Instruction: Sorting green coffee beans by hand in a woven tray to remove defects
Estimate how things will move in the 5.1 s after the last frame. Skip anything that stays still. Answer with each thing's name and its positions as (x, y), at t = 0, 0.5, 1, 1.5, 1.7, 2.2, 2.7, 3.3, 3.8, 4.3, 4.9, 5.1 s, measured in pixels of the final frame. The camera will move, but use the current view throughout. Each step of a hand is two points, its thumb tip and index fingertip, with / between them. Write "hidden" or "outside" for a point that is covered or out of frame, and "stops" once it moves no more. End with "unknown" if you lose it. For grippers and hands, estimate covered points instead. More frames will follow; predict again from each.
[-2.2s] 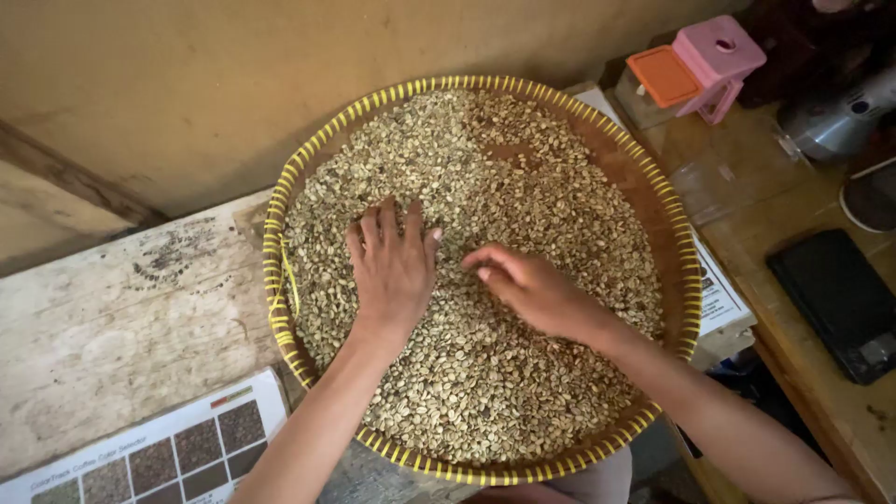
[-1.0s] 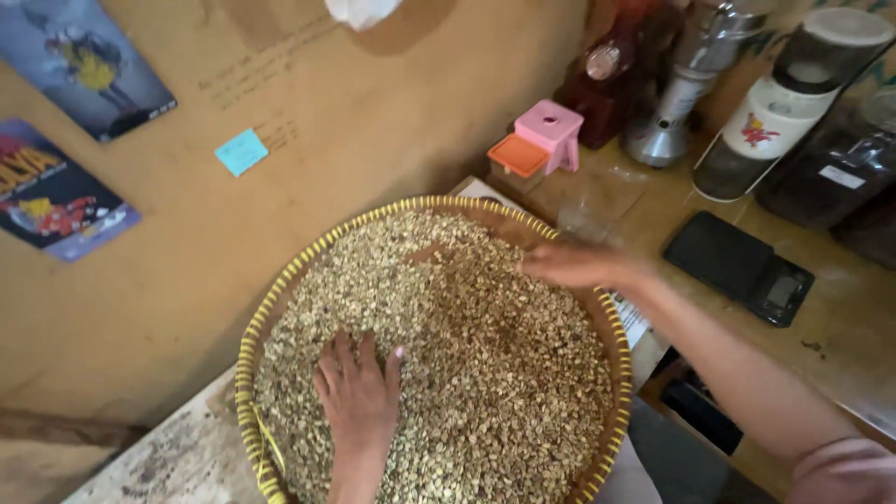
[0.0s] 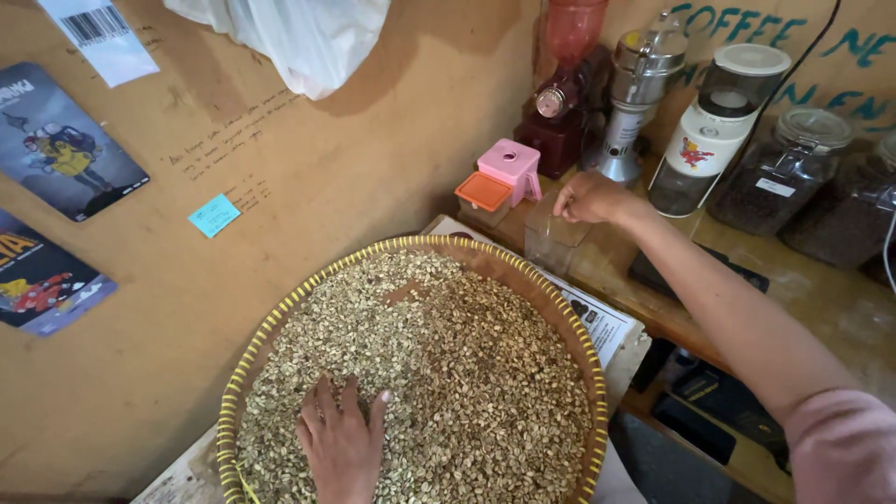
pile of green coffee beans: (413, 392) (413, 392) (413, 392) (419, 405) (421, 405) (416, 404) (419, 406) (420, 407) (421, 406) (414, 409) stops
left hand: (385, 395)/(351, 377) (386, 394)/(353, 374) (385, 393)/(351, 371) (356, 406)/(337, 370) (328, 411)/(312, 369) (415, 404)/(376, 365) (388, 421)/(382, 383) (312, 381)/(282, 375) (333, 357)/(346, 345) (426, 493)/(373, 397) (360, 432)/(375, 385) (378, 448)/(370, 401)
right hand: (571, 215)/(557, 217) (580, 215)/(544, 220) (490, 346)/(473, 292) (414, 364)/(400, 306) (391, 398)/(381, 354) (436, 370)/(400, 374) (398, 326)/(390, 309) (354, 392)/(354, 374) (418, 374)/(393, 377) (429, 432)/(387, 371) (446, 379)/(409, 365) (450, 427)/(409, 388)

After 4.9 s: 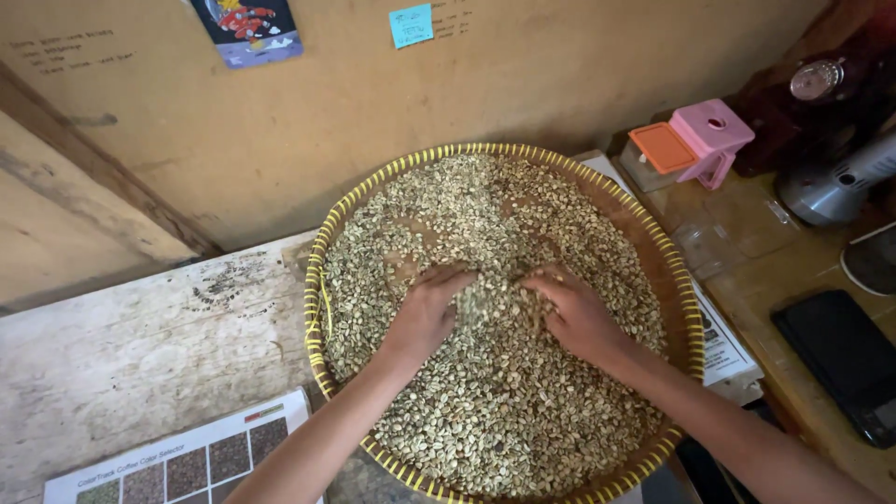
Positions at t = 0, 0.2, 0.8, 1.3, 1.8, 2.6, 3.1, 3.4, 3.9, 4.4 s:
left hand: (445, 311)/(480, 278) (459, 335)/(471, 290) (481, 376)/(439, 276) (430, 308)/(413, 225) (488, 327)/(493, 285) (435, 289)/(426, 256) (482, 343)/(454, 271) (451, 290)/(417, 244) (476, 276)/(449, 230) (497, 359)/(514, 312)
right hand: (549, 311)/(520, 279) (538, 357)/(516, 300) (504, 312)/(481, 240) (522, 327)/(479, 306) (522, 283)/(504, 248) (476, 423)/(457, 318) (492, 294)/(495, 220) (486, 272)/(491, 205) (519, 334)/(482, 273) (544, 309)/(529, 250)

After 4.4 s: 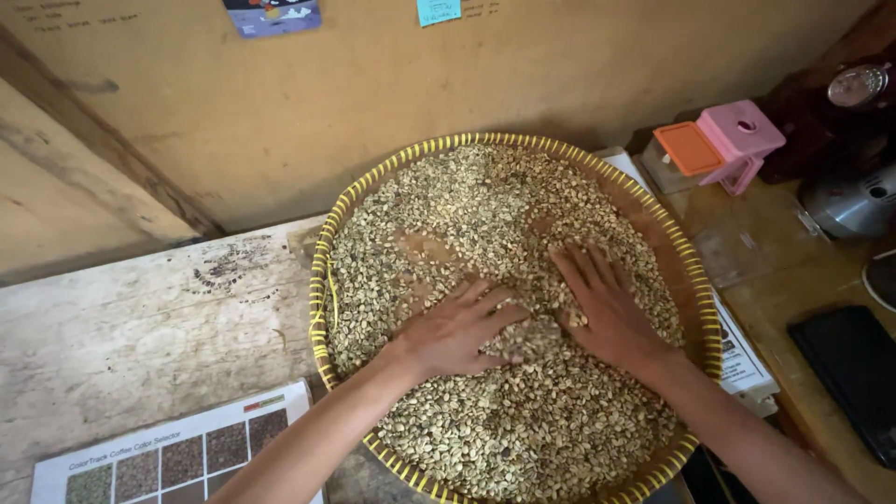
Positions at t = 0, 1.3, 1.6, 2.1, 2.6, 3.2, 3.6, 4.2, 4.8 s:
left hand: (510, 364)/(530, 316) (459, 453)/(468, 300) (494, 414)/(475, 287) (453, 302)/(492, 246) (465, 263)/(471, 227) (455, 259)/(465, 257) (472, 276)/(468, 298) (501, 306)/(507, 308) (501, 317)/(504, 316)
right hand: (558, 312)/(547, 251) (532, 331)/(511, 261) (556, 316)/(528, 268) (560, 272)/(543, 245) (494, 351)/(474, 295) (501, 367)/(496, 356) (520, 317)/(517, 312) (528, 355)/(527, 351) (526, 354)/(523, 347)

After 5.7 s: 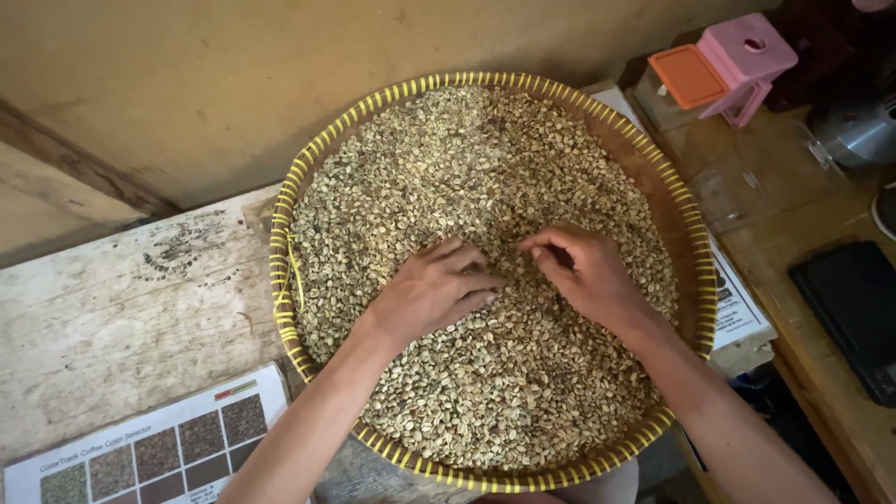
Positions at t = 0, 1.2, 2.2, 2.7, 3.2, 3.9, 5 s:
left hand: (496, 298)/(500, 285) (467, 267)/(486, 262) (461, 257)/(477, 261) (478, 267)/(483, 266) (474, 267)/(479, 265) (460, 254)/(472, 252) (491, 272)/(475, 272)
right hand: (537, 251)/(524, 249) (566, 248)/(542, 260) (542, 249)/(532, 245) (528, 284)/(523, 273) (514, 287)/(511, 276) (529, 258)/(526, 258) (562, 230)/(547, 226)

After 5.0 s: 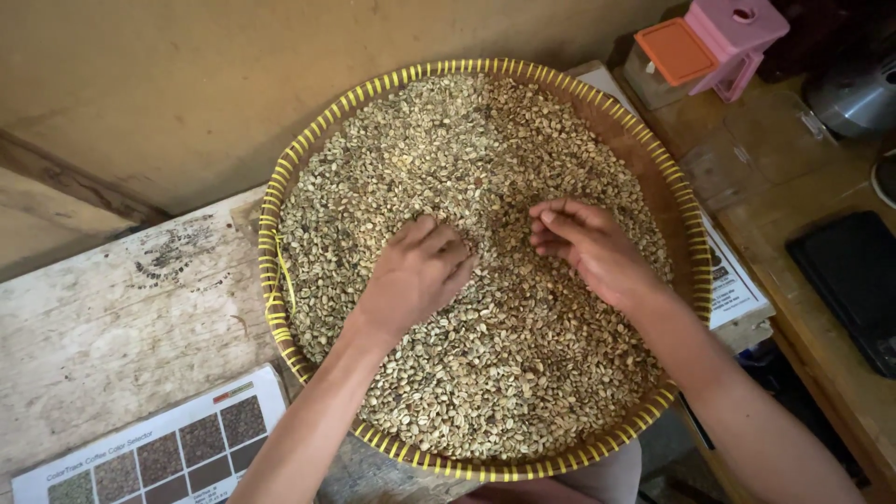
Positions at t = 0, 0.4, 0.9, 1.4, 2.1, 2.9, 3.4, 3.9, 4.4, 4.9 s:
left hand: (476, 265)/(461, 266) (471, 260)/(464, 259) (468, 259)/(460, 258) (468, 260)/(463, 257) (453, 255)/(462, 248) stops
right hand: (547, 219)/(532, 215) (547, 221)/(528, 221) (498, 256)/(497, 245) (503, 249)/(503, 244) (562, 205)/(553, 216) (519, 265)/(509, 257) (502, 265)/(497, 255) (506, 266)/(502, 261) (536, 209)/(495, 223) (542, 218)/(496, 213)

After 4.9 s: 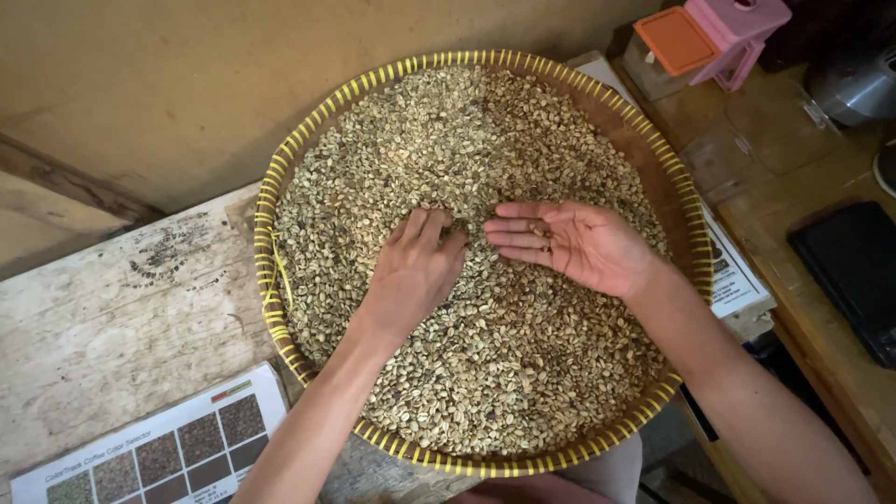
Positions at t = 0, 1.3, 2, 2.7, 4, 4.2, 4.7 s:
left hand: (454, 257)/(452, 250) (494, 282)/(489, 272) (493, 298)/(494, 292) (473, 262)/(477, 262) (402, 234)/(423, 220) (403, 240)/(421, 225) (420, 244)/(423, 239)
right hand: (543, 211)/(496, 207) (563, 209)/(538, 188) (526, 330)/(518, 318) (517, 275)/(508, 283) (536, 225)/(520, 229) (521, 221)/(505, 221) (470, 272)/(450, 267)

